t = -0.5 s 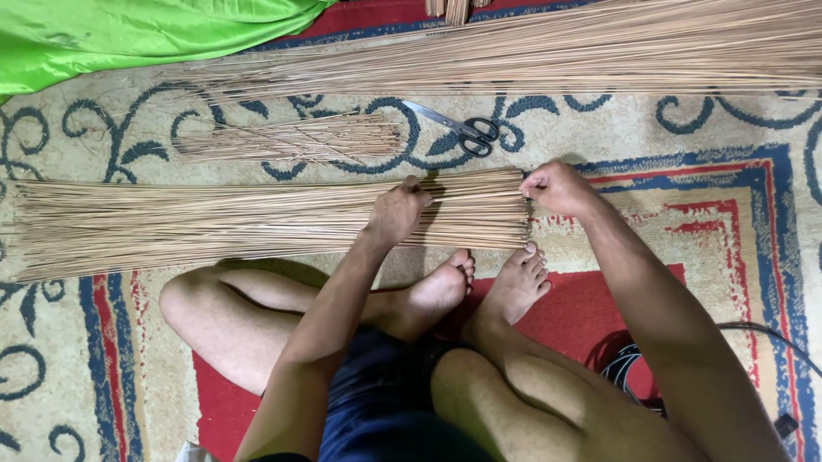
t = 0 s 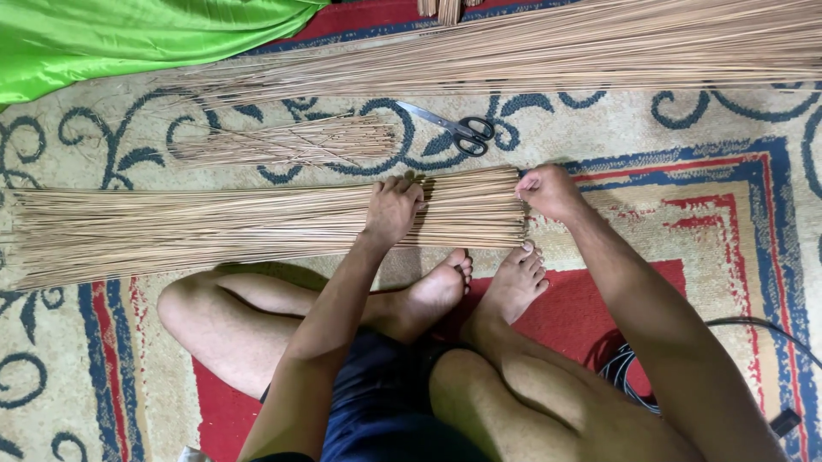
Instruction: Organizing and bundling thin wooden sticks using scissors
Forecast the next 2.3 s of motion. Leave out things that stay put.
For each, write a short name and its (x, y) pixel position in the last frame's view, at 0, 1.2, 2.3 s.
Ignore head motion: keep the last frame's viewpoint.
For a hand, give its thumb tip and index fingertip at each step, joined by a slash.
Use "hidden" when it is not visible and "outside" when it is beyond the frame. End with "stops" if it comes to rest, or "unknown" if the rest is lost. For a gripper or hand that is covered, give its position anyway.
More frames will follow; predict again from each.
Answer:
bundle of long thin wooden sticks: (274, 225) (259, 221) (239, 222)
left hand: (422, 207)/(416, 201) (429, 204)/(418, 172) (320, 172)/(306, 163)
right hand: (518, 196)/(515, 189) (496, 172)/(513, 145) (356, 176)/(347, 166)

